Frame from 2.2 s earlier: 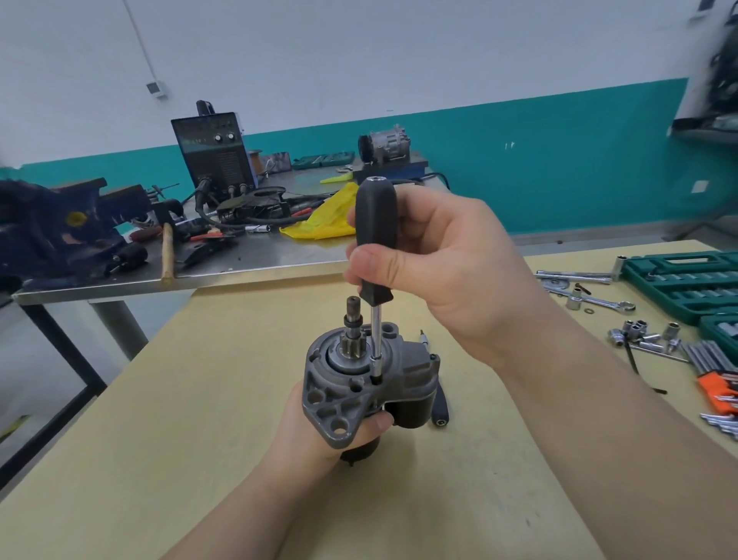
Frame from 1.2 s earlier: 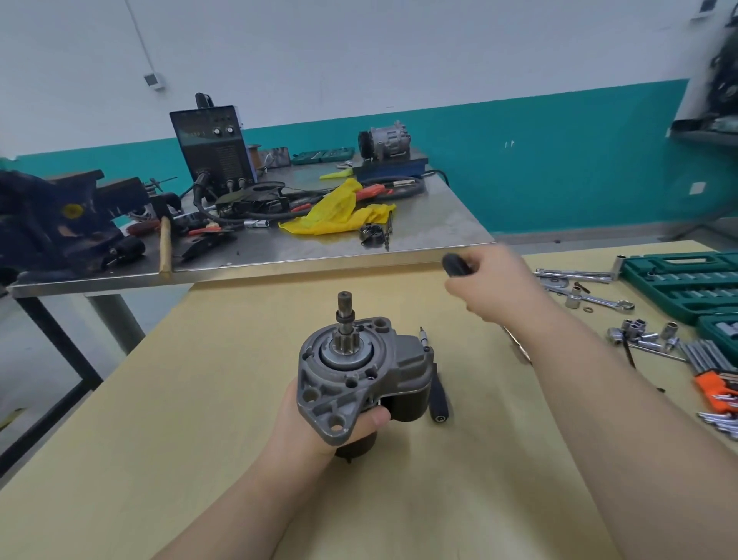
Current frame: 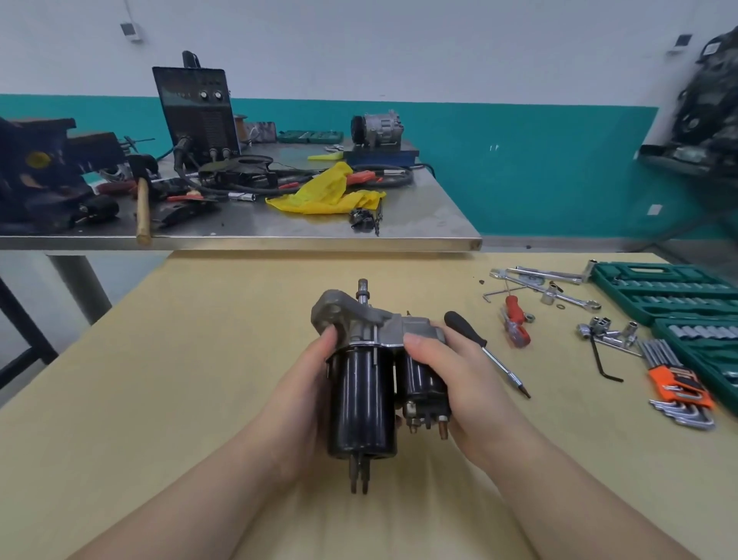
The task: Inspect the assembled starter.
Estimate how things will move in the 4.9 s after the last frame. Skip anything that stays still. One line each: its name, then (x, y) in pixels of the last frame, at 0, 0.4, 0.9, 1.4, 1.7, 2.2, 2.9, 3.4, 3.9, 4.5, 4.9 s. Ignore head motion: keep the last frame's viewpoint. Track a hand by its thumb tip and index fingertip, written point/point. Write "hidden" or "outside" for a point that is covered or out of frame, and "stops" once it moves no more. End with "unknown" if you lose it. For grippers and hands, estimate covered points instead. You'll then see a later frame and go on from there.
starter motor: (371, 375) (378, 369) (390, 351) (367, 368) (344, 386) (322, 370) (347, 346) (398, 325) (374, 347) (360, 366) (348, 365)
left hand: (340, 320)/(385, 347) (337, 330)/(385, 359) (340, 330)/(371, 345) (309, 310)/(347, 325) (301, 314)/(336, 320) (281, 302)/(332, 327) (343, 332)/(388, 334) (330, 323)/(360, 328) (331, 315)/(372, 336) (341, 326)/(380, 341) (329, 328)/(374, 346)
right hand: (405, 335)/(391, 330) (419, 330)/(401, 343) (423, 327)/(395, 335) (392, 345)/(368, 362) (374, 355)/(355, 382) (387, 329)/(358, 395) (374, 366)/(391, 329) (446, 311)/(405, 318) (420, 320)/(381, 332) (409, 330)/(370, 347) (407, 338)/(366, 345)

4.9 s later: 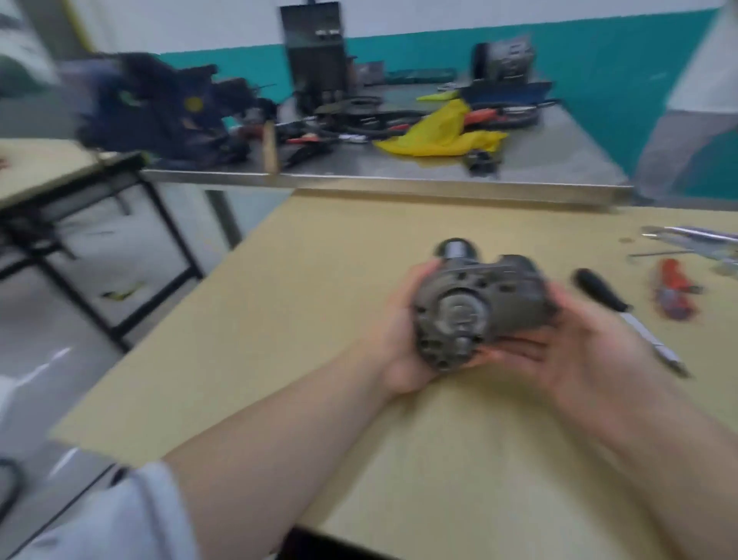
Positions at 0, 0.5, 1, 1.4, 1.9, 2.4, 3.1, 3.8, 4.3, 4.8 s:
starter motor: (473, 303) (432, 277) (387, 262) (366, 256) (369, 256) (393, 264) (477, 320) (485, 317) (496, 314) (482, 312)
left hand: (459, 261)/(506, 287) (402, 249)/(450, 263) unknown
right hand: (546, 283)/(493, 287) (493, 265)/(458, 248) (405, 259)/(409, 217) (386, 323)/(410, 248) (405, 308)/(417, 254) (462, 259)/(457, 242) (524, 275)/(506, 314) (528, 288)/(518, 315) (536, 293)/(532, 318) (534, 273)/(507, 309)

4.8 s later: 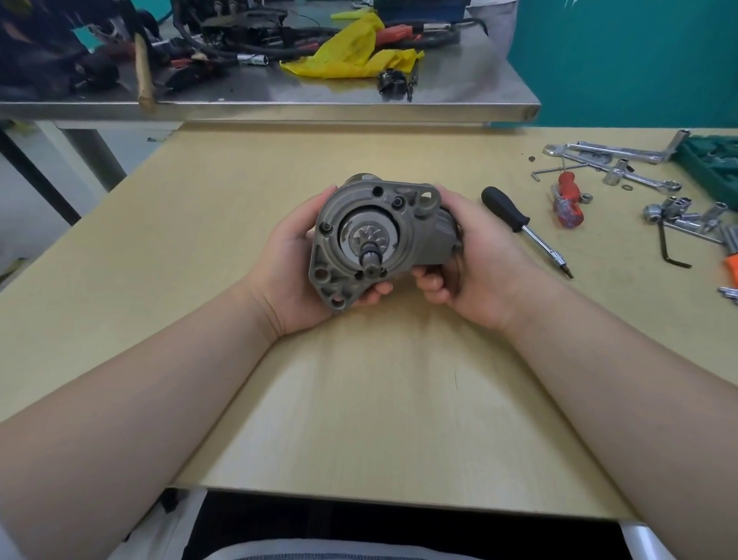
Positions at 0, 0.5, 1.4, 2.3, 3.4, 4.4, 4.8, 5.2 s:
starter motor: (378, 234) (354, 232) (365, 232) (373, 248) (390, 204) (361, 239) (360, 215) (363, 221)
left hand: (345, 194)/(397, 230) (343, 200)/(388, 235) (340, 182)/(396, 211) (368, 232)/(353, 197) (332, 174)/(380, 216) (283, 168)/(305, 218) (295, 165)/(328, 184) (302, 173)/(327, 214)
right hand: (428, 185)/(403, 227) (430, 201)/(400, 225) (414, 195)/(395, 225) (407, 205)/(402, 259) (445, 175)/(426, 206) (402, 204)/(407, 267) (404, 193)/(360, 262) (416, 194)/(358, 269)

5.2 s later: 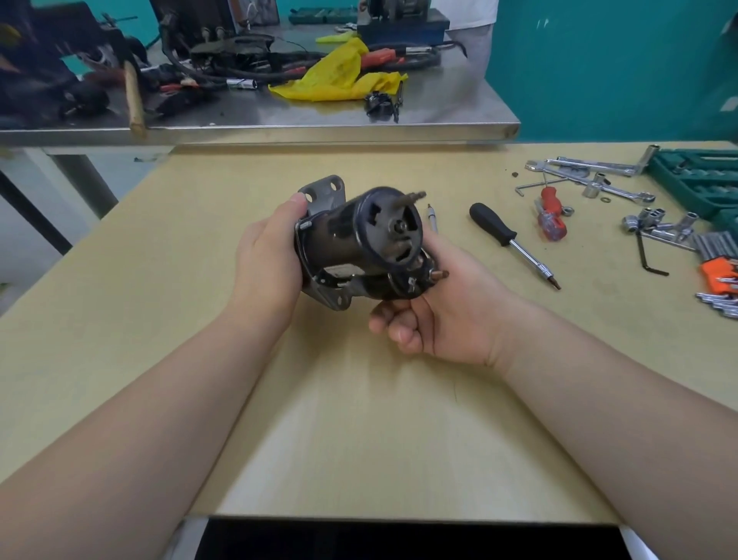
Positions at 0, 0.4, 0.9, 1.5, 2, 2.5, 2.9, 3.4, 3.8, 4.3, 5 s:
starter motor: (360, 242) (356, 225) (389, 217) (395, 235) (377, 249) (362, 252) (362, 253) (376, 257) (373, 247) (356, 249) (353, 244)
left hand: (300, 198)/(324, 236) (302, 211)/(331, 212) (331, 199)/(367, 221) (312, 185)/(357, 222) (344, 205)/(388, 230) (334, 213)/(377, 228) (336, 213)/(380, 230) (345, 205)/(393, 229) (335, 205)/(380, 236) (331, 213)/(362, 242) (320, 215)/(355, 245)
right hand: (409, 215)/(357, 289) (379, 257)/(391, 262) (420, 202)/(421, 204) (442, 185)/(403, 208) (425, 209)/(405, 225) (425, 205)/(394, 223) (422, 209)/(391, 224) (424, 220)/(397, 230) (430, 205)/(393, 234) (428, 196)/(385, 227) (425, 204)/(388, 224)

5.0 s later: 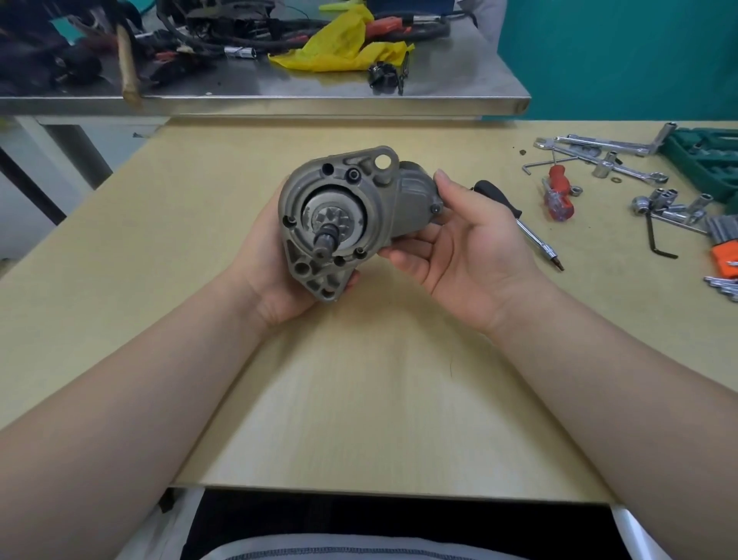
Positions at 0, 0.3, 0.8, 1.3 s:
starter motor: (349, 217) (349, 221) (349, 236) (334, 245)
short black-handled screwdriver: hidden (460, 199) (441, 211) (441, 211)
right hand: (425, 176)/(386, 198) (425, 190)/(382, 218) (399, 201)/(377, 245) (397, 213)/(393, 259)

